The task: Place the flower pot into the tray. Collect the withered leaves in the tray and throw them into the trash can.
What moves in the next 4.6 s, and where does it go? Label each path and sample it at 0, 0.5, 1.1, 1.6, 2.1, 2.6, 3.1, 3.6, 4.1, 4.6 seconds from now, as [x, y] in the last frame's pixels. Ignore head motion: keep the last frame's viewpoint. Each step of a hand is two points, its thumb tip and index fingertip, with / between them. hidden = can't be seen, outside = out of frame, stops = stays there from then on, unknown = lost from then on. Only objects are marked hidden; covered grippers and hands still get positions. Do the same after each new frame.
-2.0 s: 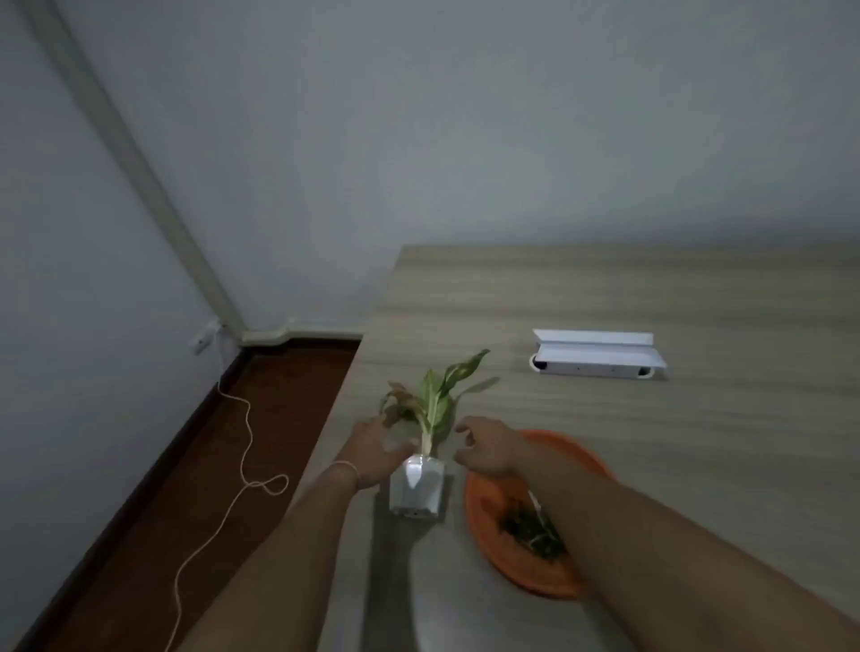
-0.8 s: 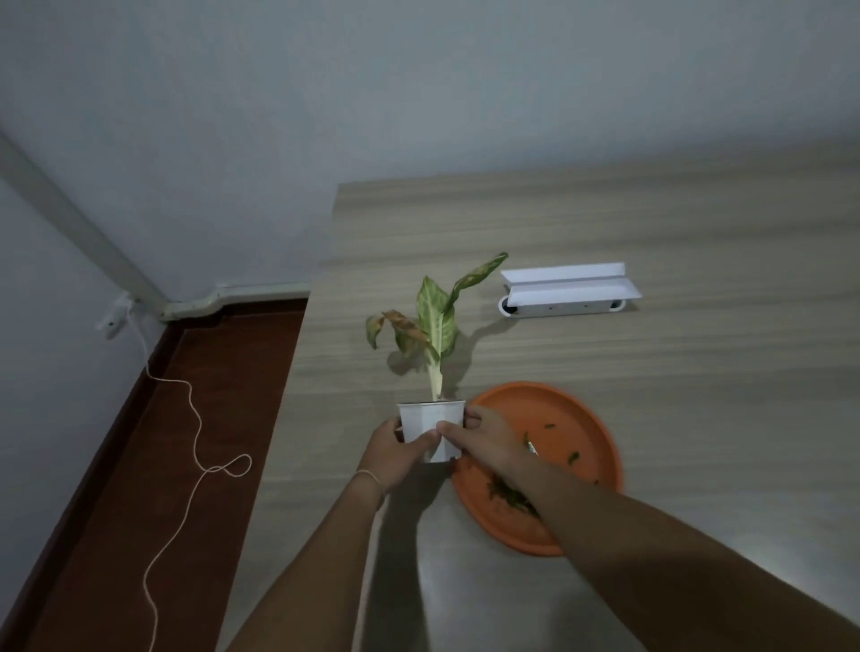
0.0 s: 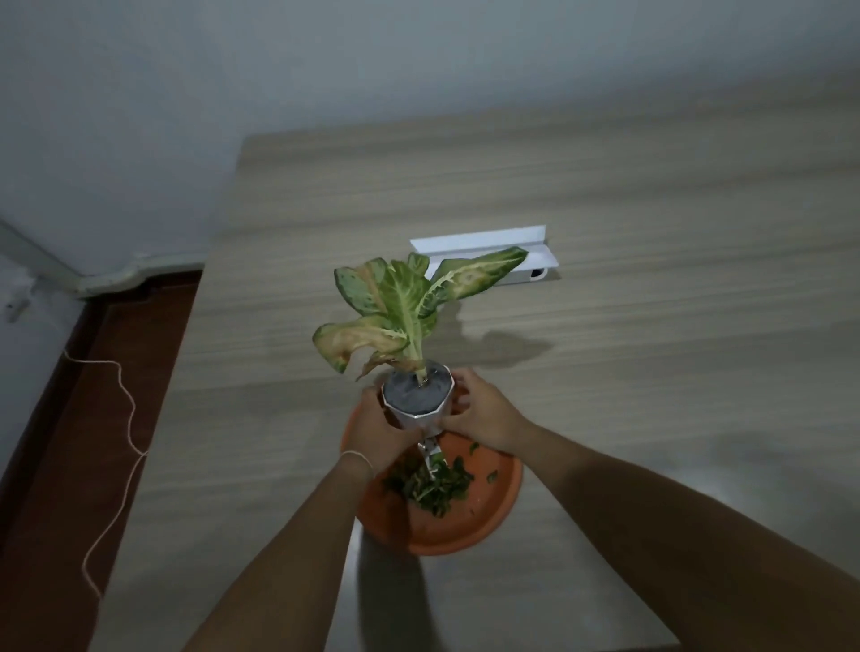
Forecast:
bunch of withered leaves: [433, 481] [433, 481] [433, 481] [427, 493] [424, 505] [423, 507] [416, 478] [412, 479] [384, 490] outside
left hand: [438, 428]/[396, 390] [436, 439]/[401, 398] [409, 504]/[394, 415] [415, 518]/[416, 477] [407, 507]/[411, 504] [405, 506]/[407, 511] [399, 482]/[402, 486] [397, 487]/[400, 496] [367, 499]/[367, 499] outside
right hand: [431, 422]/[441, 380] [431, 435]/[440, 389] [432, 459]/[451, 414] [427, 509]/[435, 471] [434, 499]/[439, 491] [440, 500]/[430, 500] [450, 463]/[439, 459] [443, 462]/[435, 459] [405, 466]/[396, 466] [227, 585]/[213, 594]

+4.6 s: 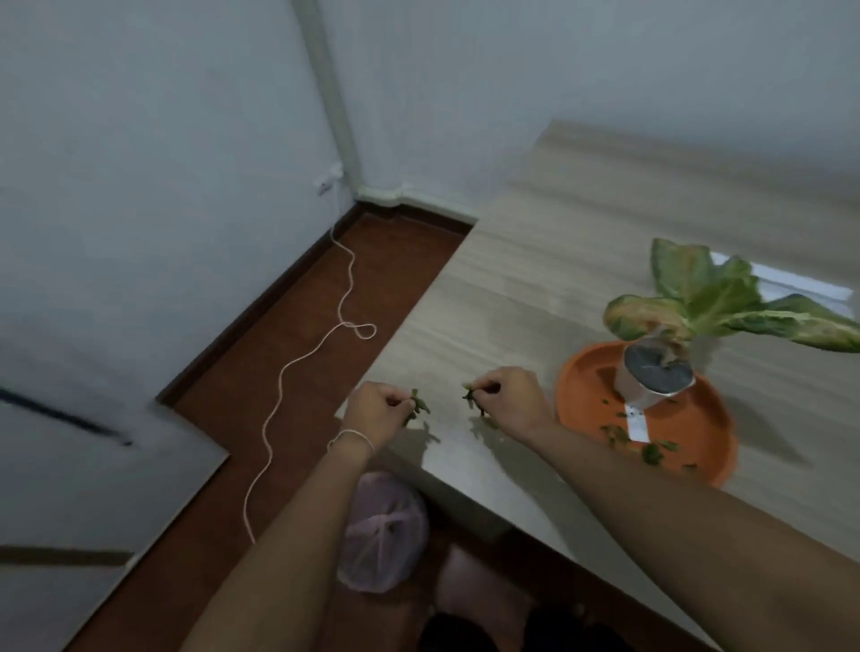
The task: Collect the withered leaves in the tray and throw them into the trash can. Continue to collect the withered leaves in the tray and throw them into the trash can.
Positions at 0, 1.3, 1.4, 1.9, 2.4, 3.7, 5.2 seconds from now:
bunch of withered leaves: [443, 402] [315, 503] [314, 504] hidden hidden hidden hidden
bunch of withered leaves: [637, 445] [637, 445] [637, 445] [637, 445] [637, 445] [612, 462] [609, 430]
left hand: [412, 406]/[413, 408] [298, 514]/[301, 521] [300, 511]/[304, 519] [381, 435]/[379, 433] [394, 435]/[391, 437] [616, 441]/[615, 445] [614, 421]/[618, 422]
right hand: [482, 393]/[470, 392] [320, 485]/[321, 491] [317, 481]/[316, 479] [407, 428]/[415, 426] [430, 436]/[445, 449] [648, 459]/[643, 458] [666, 430]/[651, 423]

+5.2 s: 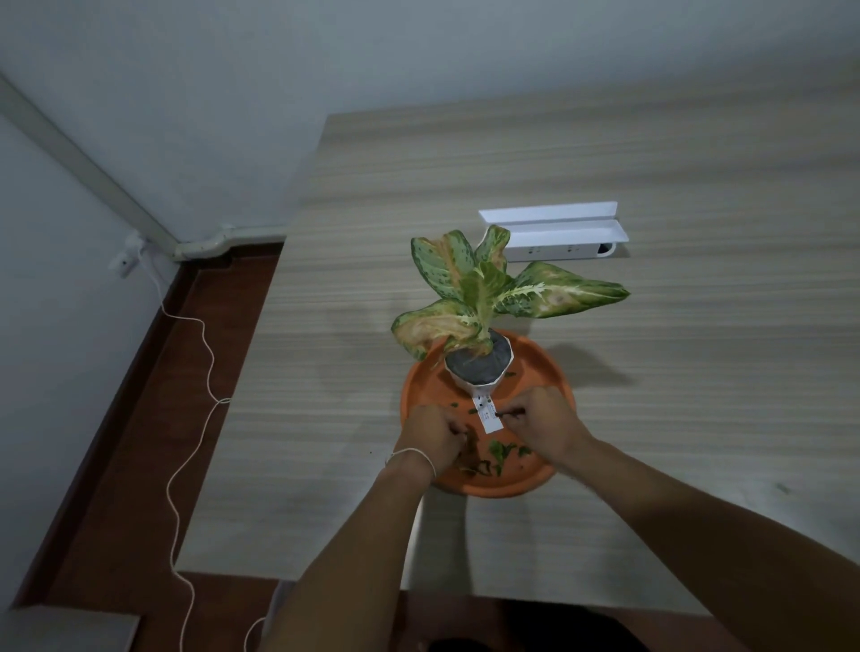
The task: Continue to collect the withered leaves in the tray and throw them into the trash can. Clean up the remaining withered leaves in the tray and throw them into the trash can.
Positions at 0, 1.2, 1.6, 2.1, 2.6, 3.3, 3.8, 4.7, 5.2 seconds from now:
bunch of withered leaves: [481, 422] outside [271, 643] stops
small bunch of withered leaf scraps: [494, 458] [494, 458] [494, 458] [494, 458] [494, 458] [495, 452] [485, 455] [477, 425] [375, 447]
left hand: [460, 434]/[466, 432] outside outside outside [383, 470]/[370, 437] [486, 457]/[481, 403] [488, 461]/[486, 445] [458, 438]/[463, 437] [355, 471]/[359, 468]
right hand: [510, 418]/[496, 417] outside outside [207, 598]/[217, 580] [450, 434]/[455, 440] [494, 469]/[508, 431] [498, 453]/[494, 440] [499, 422]/[488, 425] [386, 444]/[377, 441]

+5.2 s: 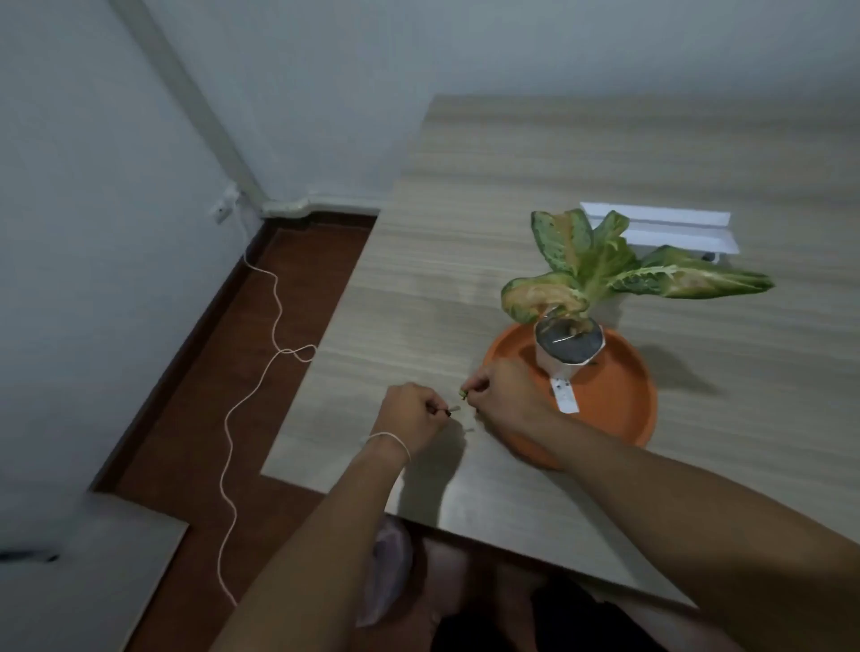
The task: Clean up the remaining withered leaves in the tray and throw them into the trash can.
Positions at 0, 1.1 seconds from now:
small bunch of withered leaf scraps: [458, 401] [244, 564]
left hand: [442, 416]/[446, 414] [221, 583]/[230, 573]
right hand: [474, 397]/[465, 394] [249, 559]/[243, 565]

